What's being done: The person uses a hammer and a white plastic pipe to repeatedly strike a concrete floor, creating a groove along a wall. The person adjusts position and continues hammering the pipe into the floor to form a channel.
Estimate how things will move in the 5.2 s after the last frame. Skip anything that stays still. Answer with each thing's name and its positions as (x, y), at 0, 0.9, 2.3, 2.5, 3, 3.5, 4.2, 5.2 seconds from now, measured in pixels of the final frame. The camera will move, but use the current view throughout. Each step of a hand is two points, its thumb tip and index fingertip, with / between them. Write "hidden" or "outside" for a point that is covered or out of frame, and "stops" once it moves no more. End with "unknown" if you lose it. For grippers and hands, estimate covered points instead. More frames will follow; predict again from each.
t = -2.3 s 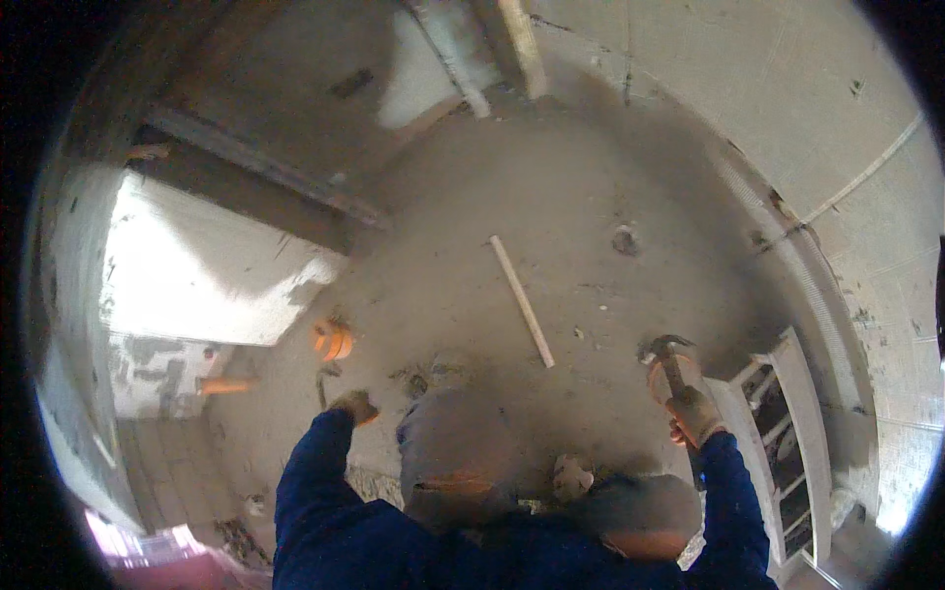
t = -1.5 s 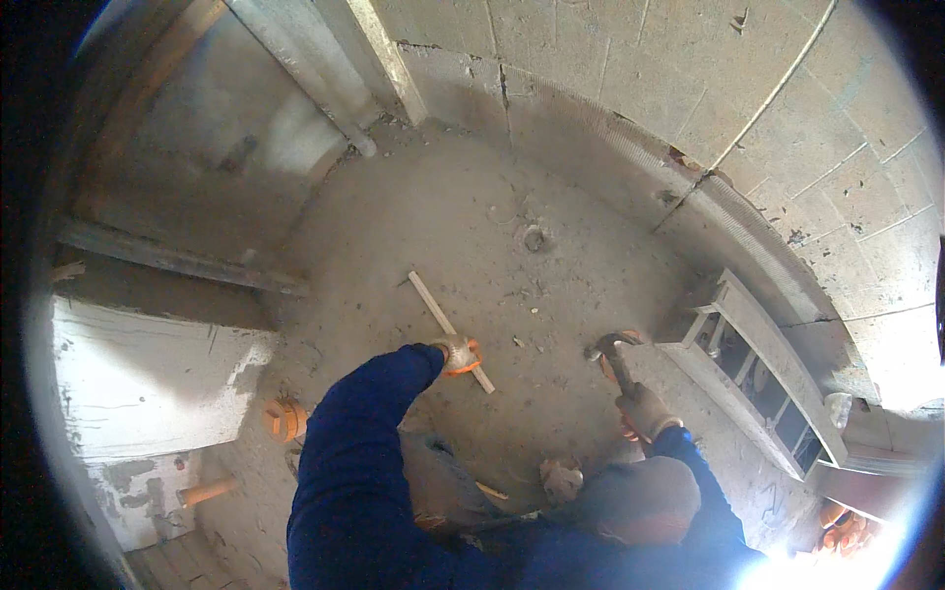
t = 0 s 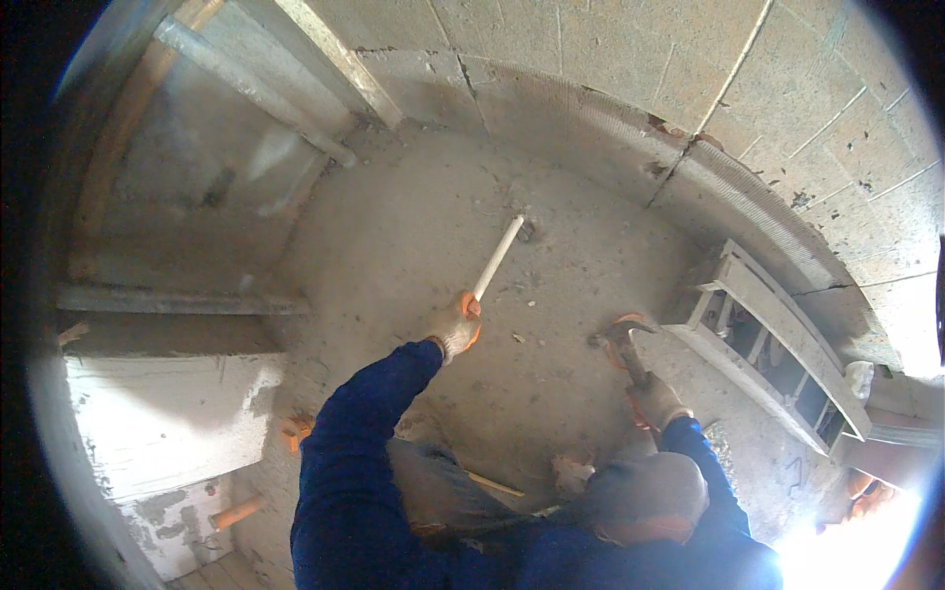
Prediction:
claw hammer: (639, 378) (636, 377) (640, 372) (630, 364) (574, 360) (567, 354) (429, 293) (512, 286)
white pipe-like stick: (484, 282) (488, 268) (410, 401) (406, 406) (390, 382) (385, 416) (337, 346) (334, 355)
left hand: (476, 316)/(473, 308) (471, 299)/(473, 293) (392, 423)/(393, 400) (393, 437)/(390, 420) (396, 420)/(383, 416) (383, 453)/(375, 447) (331, 376)/(326, 365) (336, 382)/(332, 378)
right hand: (632, 391)/(637, 391) (630, 390)/(635, 392) (631, 388)/(635, 386) (621, 380)/(625, 378) (573, 381)/(577, 374) (568, 374)/(571, 364) (453, 305)/(448, 291) (523, 305)/(518, 287)

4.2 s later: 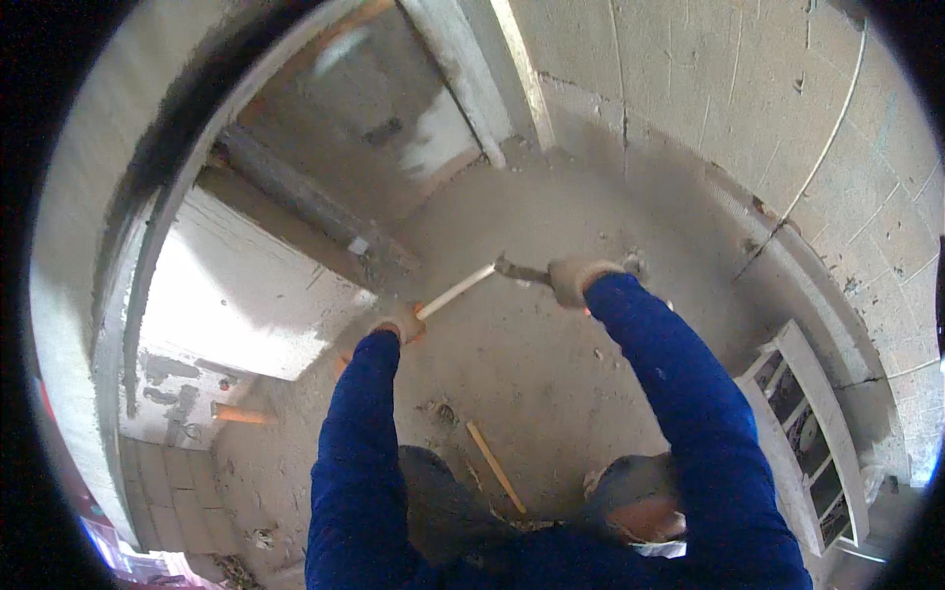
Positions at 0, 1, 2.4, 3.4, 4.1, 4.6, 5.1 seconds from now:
claw hammer: (549, 280) (605, 312) (607, 305) (616, 311) (625, 303) (630, 299) (629, 297)
white pipe-like stick: (439, 302) (437, 306) (452, 302) (481, 309) (487, 306) (500, 303) (503, 301)
left hand: (420, 325)/(418, 316) (425, 331)/(421, 327) (447, 327)/(437, 323) (464, 325)/(464, 318) (472, 333)/(465, 323) (486, 327)/(478, 312) (484, 322)/(481, 309)
right hand: (567, 296)/(564, 286) (610, 330)/(609, 316) (619, 322)/(612, 308) (632, 326)/(636, 320) (635, 321)/(635, 310) (647, 314)/(647, 306) (639, 315)/(642, 302)

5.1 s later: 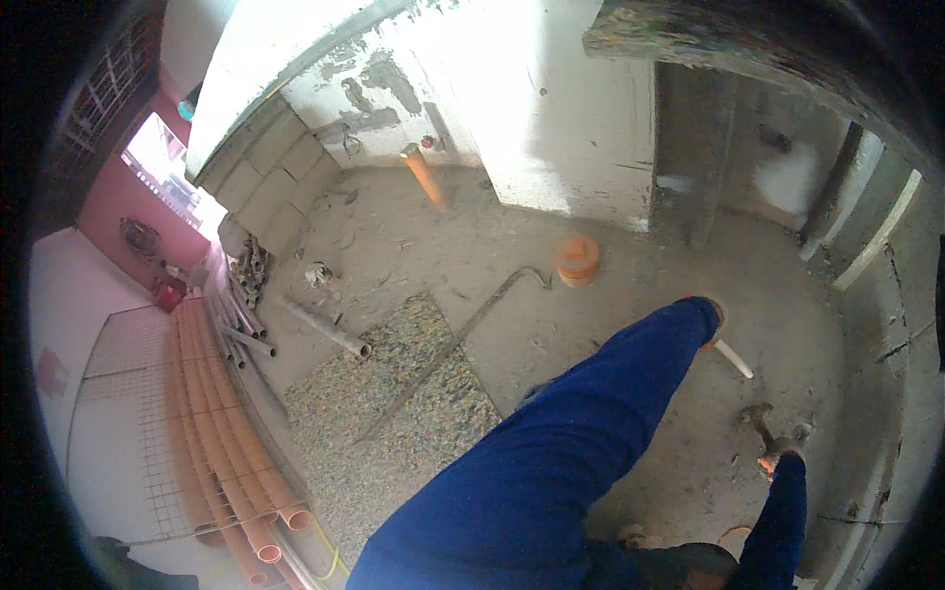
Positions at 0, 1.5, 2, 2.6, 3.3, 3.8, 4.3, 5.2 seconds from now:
left hand: (698, 344)/(703, 333) (693, 347)/(695, 335) (695, 351)/(698, 334) (693, 347)/(697, 335) (695, 347)/(698, 335) (680, 347)/(682, 337) stops

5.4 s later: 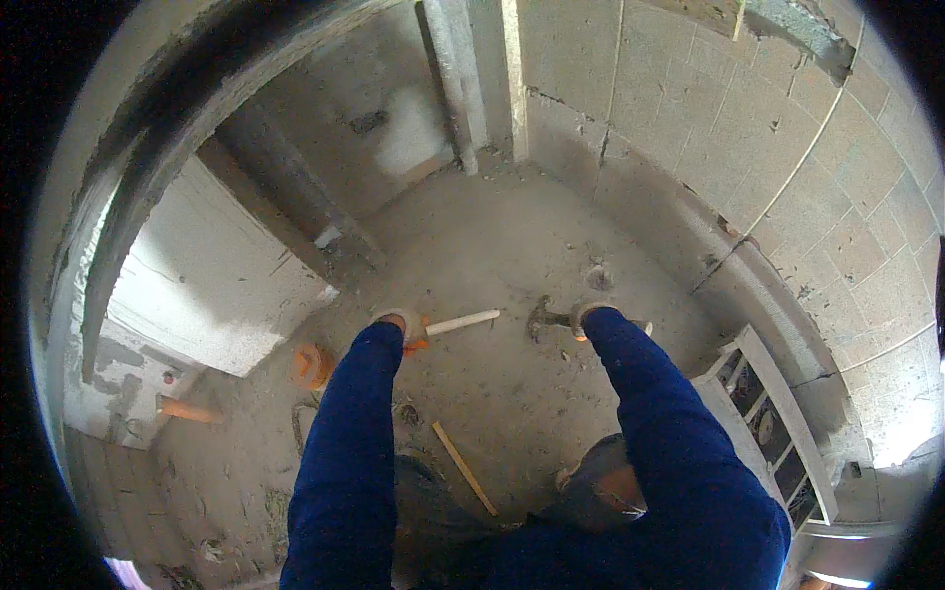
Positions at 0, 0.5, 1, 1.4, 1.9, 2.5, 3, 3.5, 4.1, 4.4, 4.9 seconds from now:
claw hammer: (573, 322) (598, 262) (694, 224) (661, 231) (600, 304) (607, 314) stops
left hand: (426, 340)/(421, 343) (421, 341)/(418, 336) (423, 331)/(422, 330) (429, 333)/(427, 330) (432, 335)/(429, 332) (434, 335)/(430, 330) (431, 338)/(431, 320) (435, 336)/(430, 328) stops
right hand: (586, 337)/(585, 328) (608, 274)/(612, 257) (679, 218)/(681, 222) (648, 233)/(650, 233) (605, 315)/(606, 306) (615, 327)/(614, 319) stops

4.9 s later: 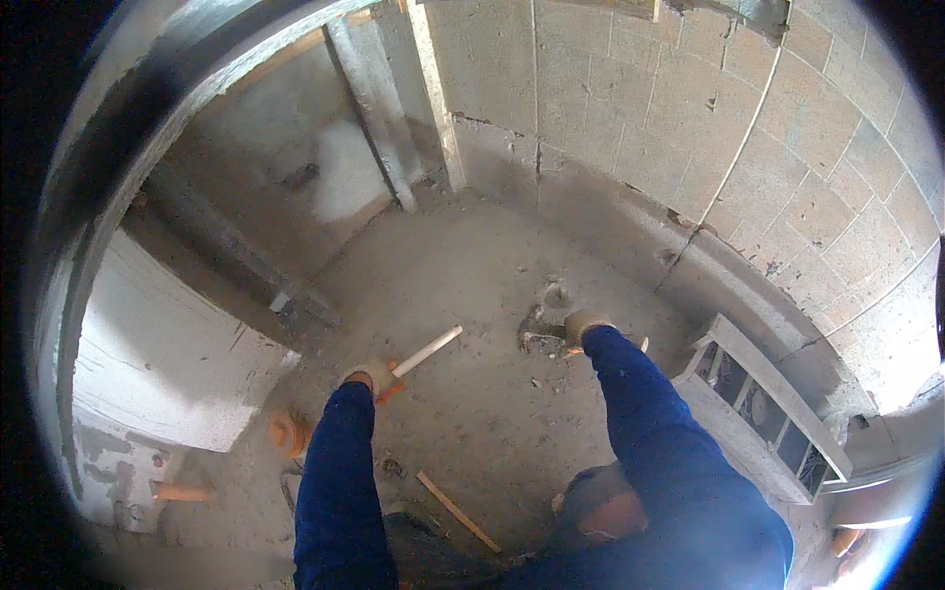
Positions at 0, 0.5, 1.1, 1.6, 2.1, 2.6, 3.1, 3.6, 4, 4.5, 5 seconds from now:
claw hammer: (569, 333) (568, 333) (571, 330) (569, 334) (567, 333) (566, 331) (520, 316) (518, 308) (506, 307) (500, 305) (525, 303)
white pipe-like stick: (411, 361) (411, 363) (403, 365) (402, 367) (402, 366) (399, 361) (338, 372) (378, 353) (377, 364) (366, 389) (363, 338)
left hand: (401, 386)/(397, 379) (398, 385)/(392, 382) (395, 389)/(389, 386) (392, 390)/(385, 388) (390, 390)/(385, 388) (386, 384)/(379, 376) (341, 394)/(339, 387) (385, 368)/(377, 366) (386, 381)/(382, 372) (365, 404)/(367, 398) (362, 368)/(359, 352)
right hand: (576, 347)/(576, 335) (575, 345)/(576, 332) (580, 344)/(578, 332) (579, 348)/(577, 335) (571, 346)/(572, 333) (573, 344)/(574, 332) (521, 327)/(524, 318) (511, 306)/(510, 305) (496, 307)/(507, 303) (492, 312)/(500, 308) (529, 306)/(515, 307)

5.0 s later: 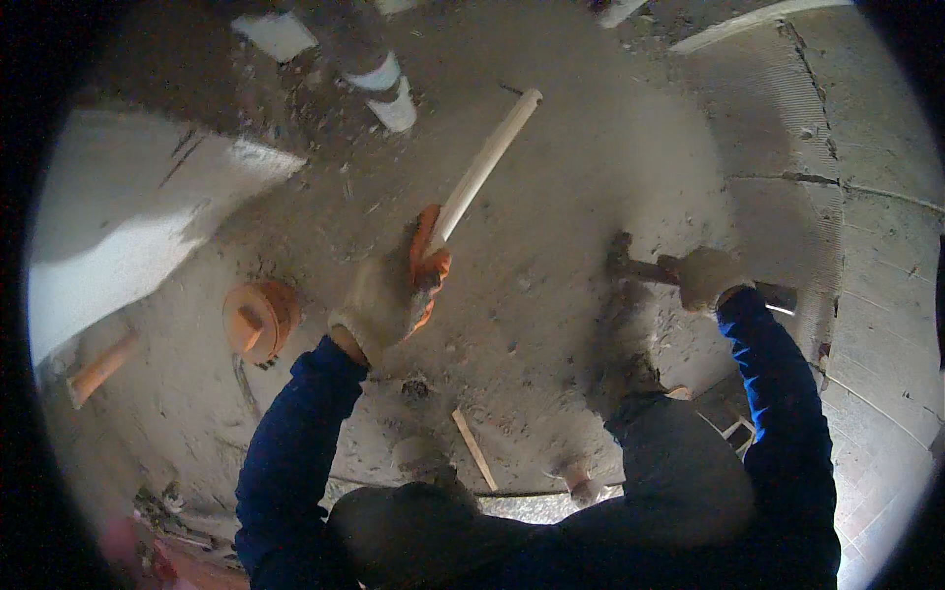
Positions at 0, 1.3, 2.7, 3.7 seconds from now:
claw hammer: (688, 280) (717, 130) (688, 87) (702, 49)
white pipe-like stick: (459, 199) (584, 54) (609, 14) (559, 155)
left hand: (446, 268)/(434, 213) (573, 74)/(562, 76) (610, 16)/(584, 7) (550, 194)/(527, 172)
right hand: (693, 293)/(668, 265) (718, 138)/(692, 110) (680, 61)/(670, 66) (706, 32)/(678, 26)

